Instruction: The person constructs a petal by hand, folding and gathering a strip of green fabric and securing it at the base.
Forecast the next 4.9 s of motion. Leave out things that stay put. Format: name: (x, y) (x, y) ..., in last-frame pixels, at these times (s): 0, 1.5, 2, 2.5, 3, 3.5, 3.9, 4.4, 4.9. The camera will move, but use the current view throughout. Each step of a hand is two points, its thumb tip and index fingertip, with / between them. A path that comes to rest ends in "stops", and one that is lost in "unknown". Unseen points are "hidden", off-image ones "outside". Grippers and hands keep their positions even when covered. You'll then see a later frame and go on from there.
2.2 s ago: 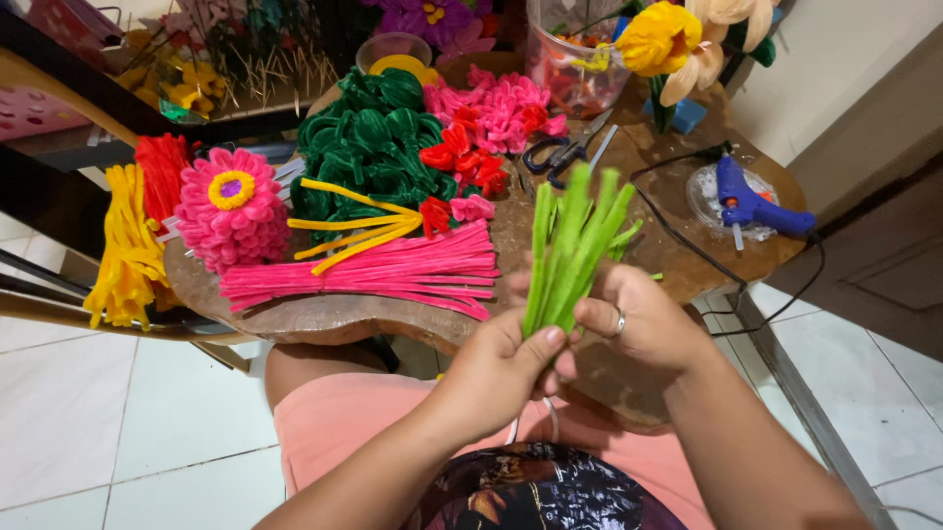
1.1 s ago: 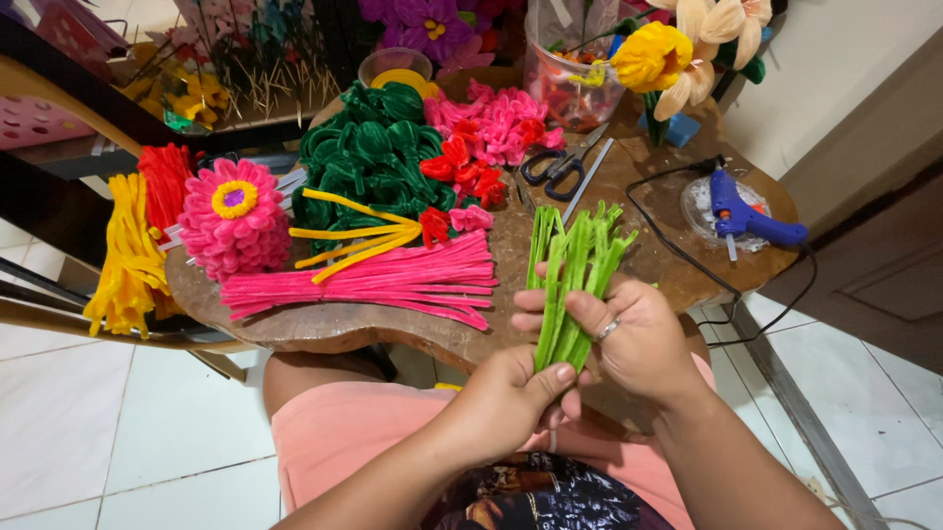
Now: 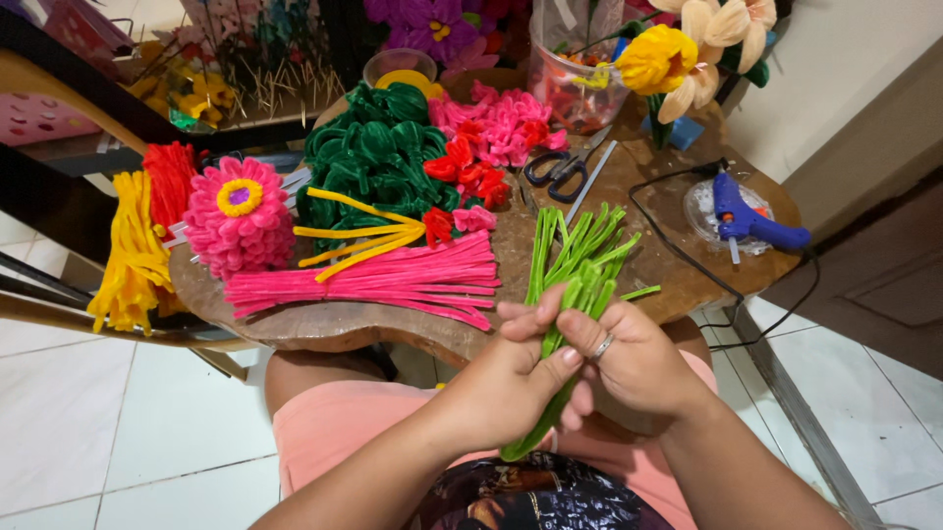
light green pipe-cleaner bundle (leaf-shaped petal): (560, 358) (586, 312) (575, 332) (553, 348) (547, 348) (545, 346) (539, 333) stops
left hand: (580, 355)/(593, 339) (559, 378)/(575, 379) (580, 364)/(589, 362) (577, 330)/(589, 348) (565, 330)/(585, 346) (566, 329)/(583, 344) (551, 318)/(571, 326) (558, 322)/(580, 332) (565, 318)/(581, 329)
right hand: (563, 316)/(539, 326) (604, 255)/(593, 261) (584, 279)/(575, 283) (561, 296)/(551, 298) (573, 312)/(592, 328) (583, 297)/(582, 263) (595, 291)/(592, 273) (585, 279)/(588, 263) (584, 279)/(598, 263)

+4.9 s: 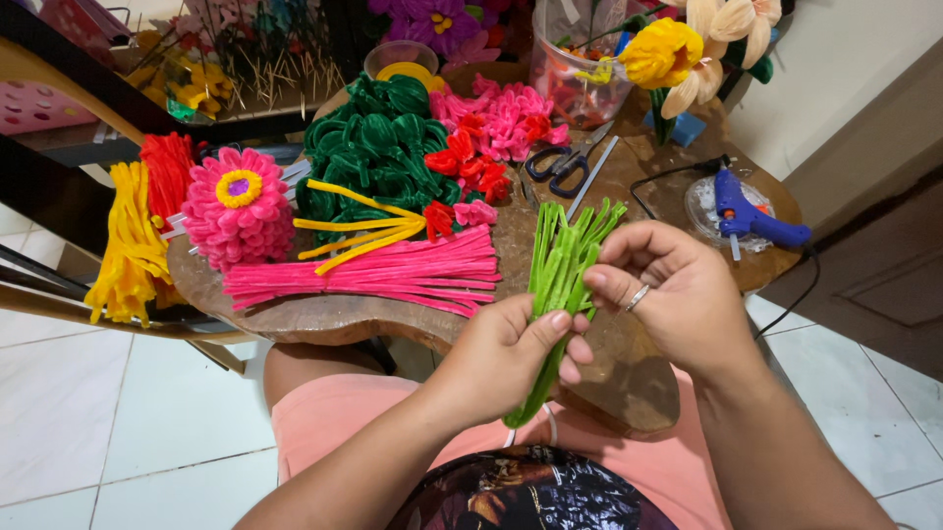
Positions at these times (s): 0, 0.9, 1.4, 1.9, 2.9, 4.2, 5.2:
light green pipe-cleaner bundle (leaf-shaped petal): (547, 330) (540, 311) (513, 264) (512, 266) (538, 303) (570, 329) (587, 451)
left hand: (566, 314)/(583, 326) (557, 303)/(570, 307) (521, 254)/(536, 253) (519, 250)/(537, 256) (543, 278)/(567, 282) (586, 333)/(600, 354) (635, 446)/(634, 487)
right hand: (586, 276)/(601, 260) (598, 272)/(611, 232) (550, 324)/(547, 357) (542, 338)/(537, 367) (533, 369)/(527, 397) (629, 312)/(602, 296) (647, 386)/(599, 391)

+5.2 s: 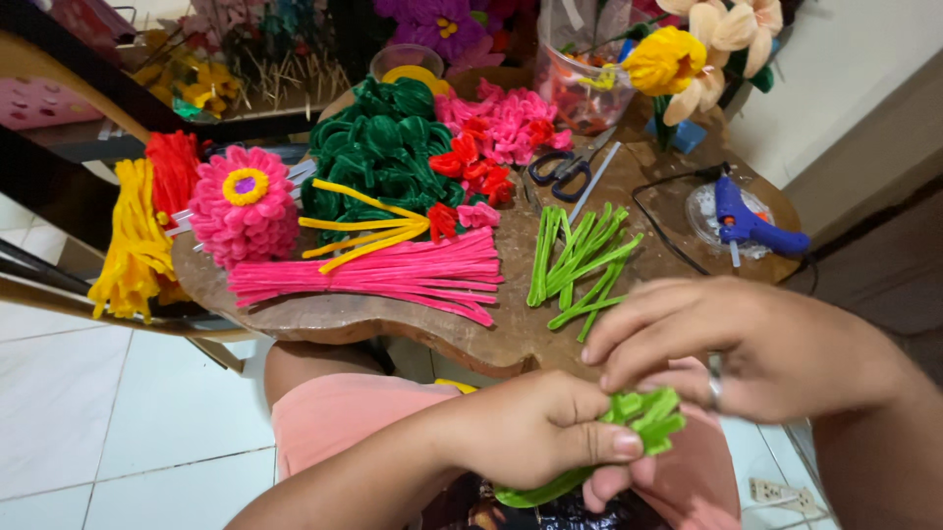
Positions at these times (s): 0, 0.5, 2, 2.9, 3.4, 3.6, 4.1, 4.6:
light green pipe-cleaner bundle (leaf-shaped petal): (592, 449) (585, 436) (573, 352) (575, 371) (570, 364) (516, 350) (559, 439) (576, 444)
left hand: (639, 446)/(638, 487) (635, 418)/(644, 452) (604, 342)/(590, 373) (600, 357)/(576, 388) (599, 364)/(577, 381) (574, 358)/(579, 349) (616, 420)/(618, 444) (621, 430)/(623, 443)
right hand: (655, 385)/(606, 390) (650, 420)/(627, 380) (626, 337)/(614, 349) (631, 365)/(610, 339) (627, 355)/(613, 341) (617, 327)/(618, 326) (661, 402)/(617, 389) (655, 430)/(631, 408)

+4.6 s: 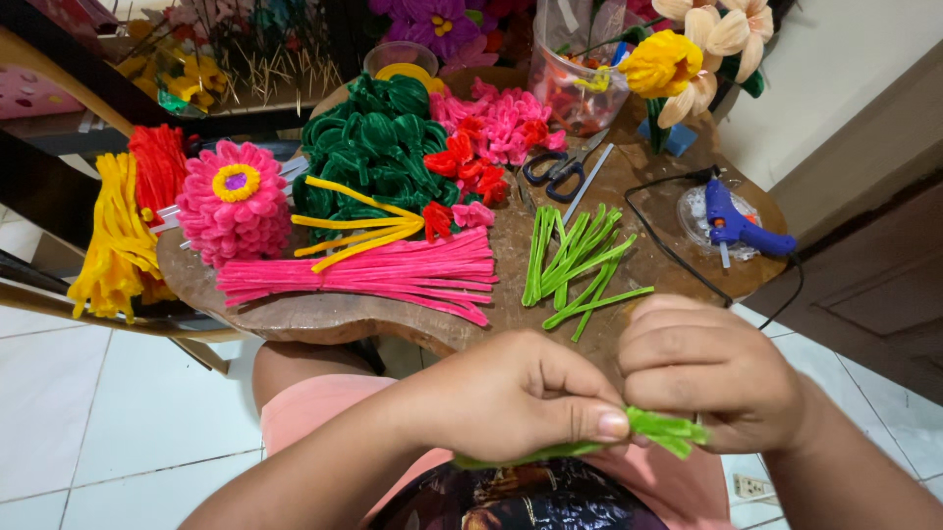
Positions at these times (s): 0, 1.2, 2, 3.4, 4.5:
light green pipe-cleaner bundle (leaf-shaped petal): (575, 443) (573, 368) (600, 205) (630, 273) (630, 323)
left hand: (619, 428)/(620, 441) (618, 365)/(571, 382) (581, 324)/(578, 281) (582, 367)/(602, 385) (549, 370)/(526, 386)
right hand: (654, 428)/(629, 407) (638, 371)/(624, 347) (578, 330)/(573, 322) (587, 346)/(552, 282) (670, 272)/(637, 253)

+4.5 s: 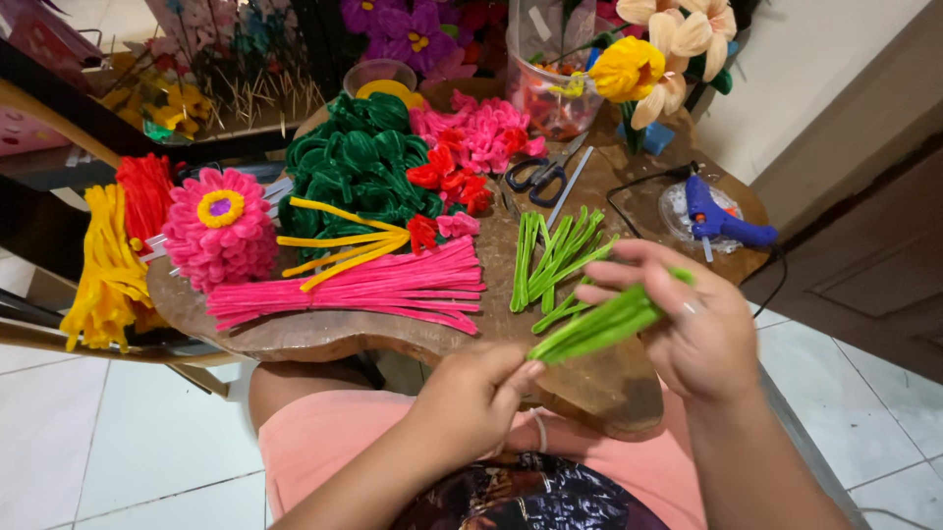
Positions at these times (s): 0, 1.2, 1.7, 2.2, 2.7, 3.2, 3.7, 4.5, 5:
light green pipe-cleaner bundle (leaf-shaped petal): (611, 319) (633, 368) (636, 380) (644, 382) (643, 307) (634, 304) (635, 291) (617, 305) (613, 273)
left hand: (536, 370)/(515, 387) (545, 409)/(538, 445) (548, 416)/(541, 453) (567, 424)/(560, 458) (574, 395)/(559, 414) (586, 385)/(567, 410) (575, 377)/(567, 394) (544, 337)/(536, 282) (575, 365)/(584, 356)
right hand: (646, 267)/(615, 250) (697, 361)/(663, 337) (731, 351)/(683, 343) (743, 345)/(723, 327) (577, 358)/(551, 344) (639, 273)/(624, 271) (563, 335)/(540, 325) (574, 341)/(551, 299) (567, 349)/(534, 329)

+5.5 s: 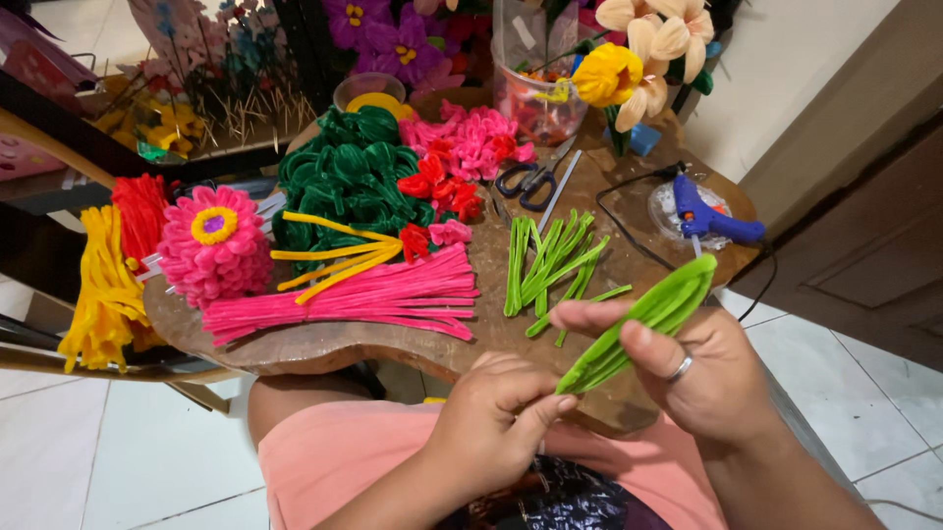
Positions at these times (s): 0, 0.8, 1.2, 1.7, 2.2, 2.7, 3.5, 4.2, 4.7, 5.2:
light green pipe-cleaner bundle (leaf-shaped petal): (641, 321) (626, 330) (582, 279) (601, 312) (612, 320) (618, 306) (583, 304) (585, 349) (452, 260) (425, 172)
left hand: (573, 402)/(566, 406) (558, 401)/(559, 436) (547, 374)/(559, 412) (563, 406)/(571, 425) (570, 410)/(565, 436) (561, 389)/(547, 425) (549, 386)/(527, 430) (543, 413)/(533, 446) (468, 321)/(460, 321) (425, 191)/(396, 184)
right hand: (622, 332)/(581, 315) (573, 399)/(544, 295) (557, 351)/(536, 311) (596, 307)/(578, 277) (654, 269)/(645, 226) (563, 353)/(544, 336) (697, 254)/(644, 211) (675, 256)/(644, 234) (585, 345)/(581, 334) (590, 343)/(583, 334)

